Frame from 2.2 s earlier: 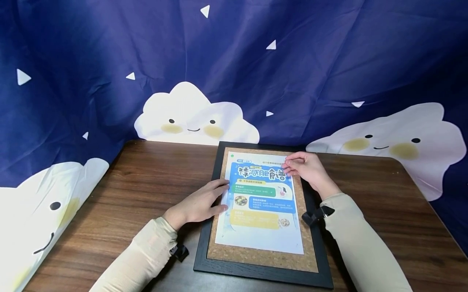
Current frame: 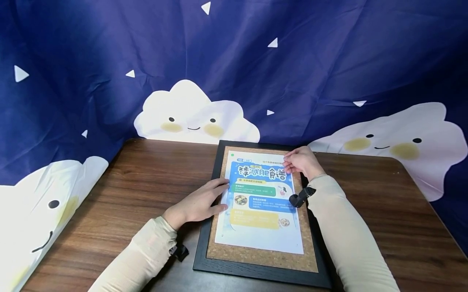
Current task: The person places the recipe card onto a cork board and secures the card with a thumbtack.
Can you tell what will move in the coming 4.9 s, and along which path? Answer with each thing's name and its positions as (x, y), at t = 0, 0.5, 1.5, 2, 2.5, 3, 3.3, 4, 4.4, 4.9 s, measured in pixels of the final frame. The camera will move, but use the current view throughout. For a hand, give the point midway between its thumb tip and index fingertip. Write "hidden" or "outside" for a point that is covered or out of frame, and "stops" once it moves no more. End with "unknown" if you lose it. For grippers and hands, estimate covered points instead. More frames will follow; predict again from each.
right hand: (290, 159) (290, 160) (293, 161) (301, 168) (309, 176) (324, 184) (329, 196) (332, 202) (333, 200) (330, 197)

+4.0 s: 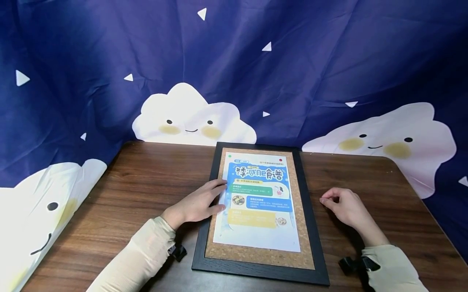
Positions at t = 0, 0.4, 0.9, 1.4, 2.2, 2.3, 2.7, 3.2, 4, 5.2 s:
purple thumbtack: (322, 202) (322, 200) (319, 196) (314, 196) (312, 195) (311, 196) (307, 198) (302, 201) (293, 205) (275, 212)
right hand: (327, 200) (329, 199) (325, 196) (318, 197) (316, 198) (315, 198) (312, 199) (306, 202) (299, 206) (280, 213)

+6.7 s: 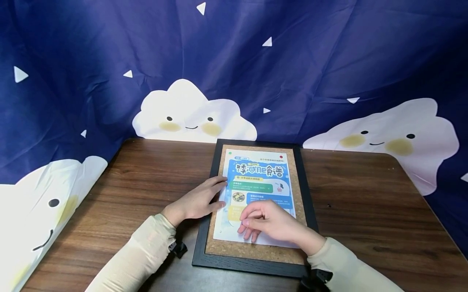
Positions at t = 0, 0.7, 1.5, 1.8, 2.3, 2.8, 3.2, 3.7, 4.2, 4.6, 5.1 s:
purple thumbtack: (241, 221) (228, 232) (220, 229) (218, 229) hidden hidden hidden (220, 230) stops
right hand: (247, 222) (233, 232) (225, 232) (223, 231) (224, 230) (225, 229) (226, 229) (239, 228) (252, 227) (261, 224) (271, 221)

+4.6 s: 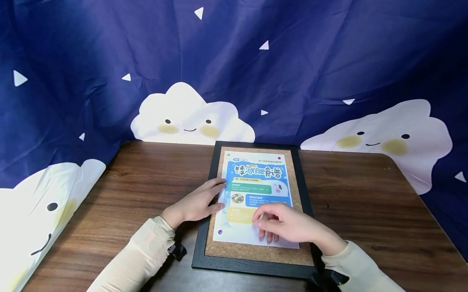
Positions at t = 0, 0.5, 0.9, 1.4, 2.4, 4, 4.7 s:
right hand: (261, 225) (270, 222) (278, 219) (291, 216) (316, 204) (334, 202) (330, 205)

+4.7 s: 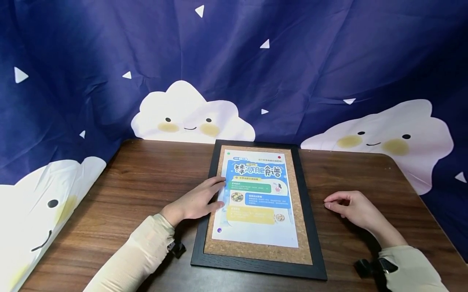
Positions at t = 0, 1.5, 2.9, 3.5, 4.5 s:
blue thumbtack: (325, 204) (323, 204) (311, 217) (301, 231) (292, 238)
right hand: (330, 204) (328, 205) (316, 217) (306, 232) (297, 238)

